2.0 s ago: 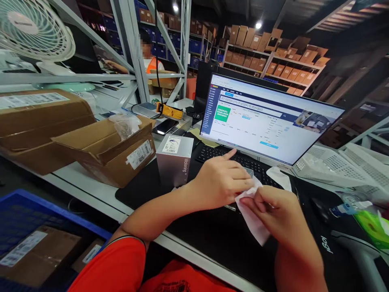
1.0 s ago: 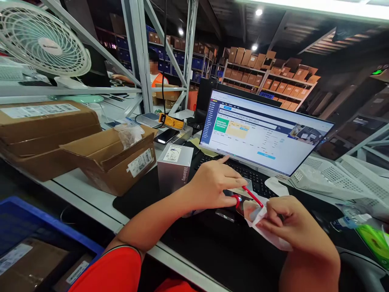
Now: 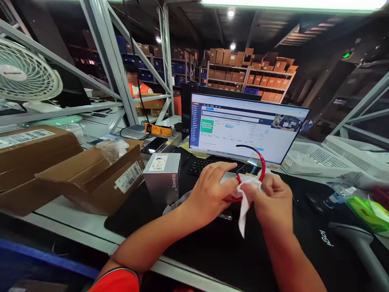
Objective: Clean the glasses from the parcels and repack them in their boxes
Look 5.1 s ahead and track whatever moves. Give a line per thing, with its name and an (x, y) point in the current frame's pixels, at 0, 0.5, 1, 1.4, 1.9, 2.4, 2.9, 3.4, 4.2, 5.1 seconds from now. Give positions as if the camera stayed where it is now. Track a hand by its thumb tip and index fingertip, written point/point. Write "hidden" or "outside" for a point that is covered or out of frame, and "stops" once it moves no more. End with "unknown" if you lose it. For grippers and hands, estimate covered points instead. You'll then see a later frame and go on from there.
red-framed sports glasses: (252, 172) (244, 172) (246, 186) (238, 173) (243, 184) (239, 195) (228, 202) (232, 204) (236, 204) (235, 172)
white cleaning wipe: (247, 198) (236, 194) (258, 187) (222, 201) (254, 182) (269, 177) (247, 215) (250, 225) (254, 202) (264, 177)
left hand: (233, 191)/(237, 184) (229, 184)/(232, 182) (235, 192)/(236, 190) (224, 181)/(226, 181) (230, 185)/(233, 185) (220, 191)/(224, 192) (226, 194)/(225, 199) (230, 204)/(229, 207) (221, 195)/(223, 200) (223, 175)/(221, 179)
right hand: (244, 182)/(270, 196) (241, 175)/(259, 195) (256, 169)/(274, 183) (223, 184)/(243, 204) (260, 164)/(265, 176) (269, 185)/(293, 196) (234, 204)/(254, 203) (232, 211)/(256, 208) (251, 207)/(273, 198) (279, 159)/(284, 173)

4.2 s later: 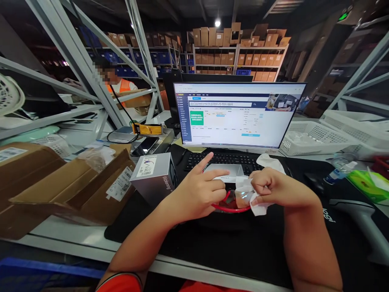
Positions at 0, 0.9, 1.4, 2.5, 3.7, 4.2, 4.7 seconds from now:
red-framed sports glasses: (233, 201) (227, 169) (227, 168) (232, 171) (235, 180) (231, 176) (226, 199)
white cleaning wipe: (252, 196) (261, 168) (221, 197) (230, 190) (251, 191) (253, 173) (244, 204)
left hand: (216, 193)/(219, 199) (215, 174)/(213, 179) (213, 178)/(216, 179) (220, 177)/(220, 181) (229, 183)/(227, 185) (219, 178)/(222, 182) (216, 192)/(223, 196)
right hand: (249, 202)/(272, 190) (275, 147)/(282, 161) (214, 184)/(239, 197) (231, 176)/(248, 190) (242, 167)/(262, 177) (248, 151)/(256, 162) (228, 189)/(251, 192)

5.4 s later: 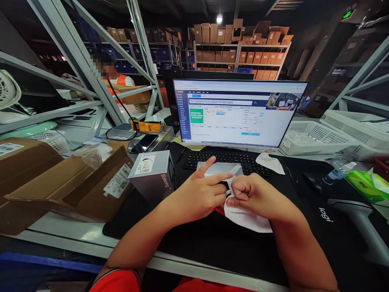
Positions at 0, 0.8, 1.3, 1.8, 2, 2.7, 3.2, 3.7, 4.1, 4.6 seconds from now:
red-framed sports glasses: (222, 206) (231, 212) (233, 207) (229, 204) (226, 200) (219, 158) (199, 153) (218, 165) stops
white cleaning wipe: (246, 217) (260, 214) (259, 189) (258, 186) (256, 211) (240, 182) (238, 184) (219, 194) (222, 192) (220, 195)
left hand: (219, 197)/(224, 203) (222, 199)/(224, 205) (216, 197)/(216, 203) (216, 195)/(216, 200) (215, 190)/(218, 193) (211, 162)/(209, 150) (209, 165)/(200, 146) (224, 183)/(216, 155) (223, 183)/(219, 157) (221, 183)/(222, 159)
right hand: (228, 202)/(252, 198) (248, 212)/(274, 198) (261, 191)/(285, 183) (258, 188)/(277, 185) (249, 210)/(264, 201) (234, 181)/(250, 186) (231, 180)/(246, 183) (219, 180)/(239, 195) (223, 177)/(244, 194) (225, 175)/(245, 187)

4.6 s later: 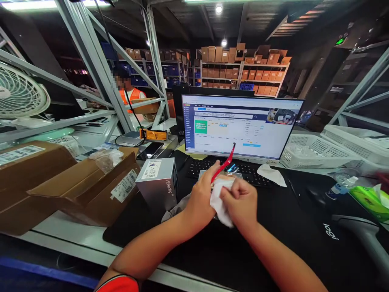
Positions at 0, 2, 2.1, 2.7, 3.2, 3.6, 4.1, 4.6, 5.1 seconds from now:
red-framed sports glasses: (224, 172) (227, 184) (227, 194) (232, 189) (247, 171) (243, 175) (238, 177) (238, 179) (250, 177)
left hand: (223, 190)/(224, 166) (222, 197)/(235, 175) (220, 206)/(240, 182) (221, 193)/(231, 174) (221, 189)/(215, 154) (218, 175)/(221, 178) (220, 182)/(220, 179) (225, 184)/(221, 177) (201, 189)/(210, 187)

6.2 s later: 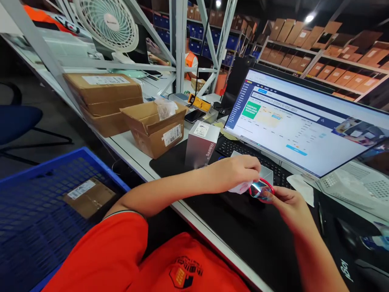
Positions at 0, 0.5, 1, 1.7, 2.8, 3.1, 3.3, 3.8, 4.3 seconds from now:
red-framed sports glasses: (261, 191) (263, 199) (268, 204) hidden hidden hidden hidden hidden hidden
grey drawstring pouch: (217, 181) (217, 181) hidden hidden (199, 174) (201, 172) (211, 171) (228, 177) (233, 181)
translucent white protective bag: (241, 187) (233, 192) (237, 196) (247, 197) (253, 192) (254, 196) (249, 207) hidden hidden
left hand: (252, 180)/(255, 189) (260, 196)/(255, 202) (271, 200)/(262, 206) (270, 191)/(275, 190) (203, 185)/(213, 172) (210, 186)/(221, 167) (215, 193)/(231, 172) (228, 213)/(248, 202) (237, 236)/(233, 240)
right hand: (263, 193)/(258, 187) (263, 200)/(260, 196) (265, 200)/(262, 198) (254, 195)/(250, 188) (256, 200)/(254, 190) (256, 202)/(257, 191) (247, 210)/(251, 198) (243, 199)/(234, 192) (248, 194)/(243, 198)

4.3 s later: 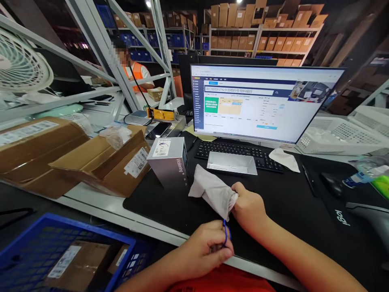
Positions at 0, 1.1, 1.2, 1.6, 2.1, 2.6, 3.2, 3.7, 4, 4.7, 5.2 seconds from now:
red-framed sports glasses: hidden hidden hidden hidden (270, 150) (256, 156) (303, 119) (307, 118) (314, 114) (281, 128) (282, 134)
grey drawstring pouch: (213, 191) (208, 196) (207, 198) (203, 197) (198, 186) (214, 186) stops
narrow white temple sleeve: hidden hidden hidden hidden hidden hidden hidden (242, 159) (240, 175) (229, 199) (227, 204)
left hand: (233, 251)/(232, 256) (200, 210)/(197, 186) (196, 204)/(195, 183) (198, 202)/(196, 178) (176, 204)/(184, 195) (243, 165)/(240, 159) (246, 155)/(238, 158) (239, 151)/(235, 147) (225, 167)/(228, 165) (227, 179)/(216, 176) (225, 183)/(221, 179)
right hand: (235, 194)/(231, 200) (223, 202)/(218, 194) (223, 202)/(216, 197) (218, 192)/(215, 194) (290, 153)/(287, 154) (278, 159)/(273, 161) (322, 147)/(314, 147) (328, 146)/(320, 146) (329, 146)/(322, 146) (305, 170)/(298, 168) (305, 176)/(298, 174)

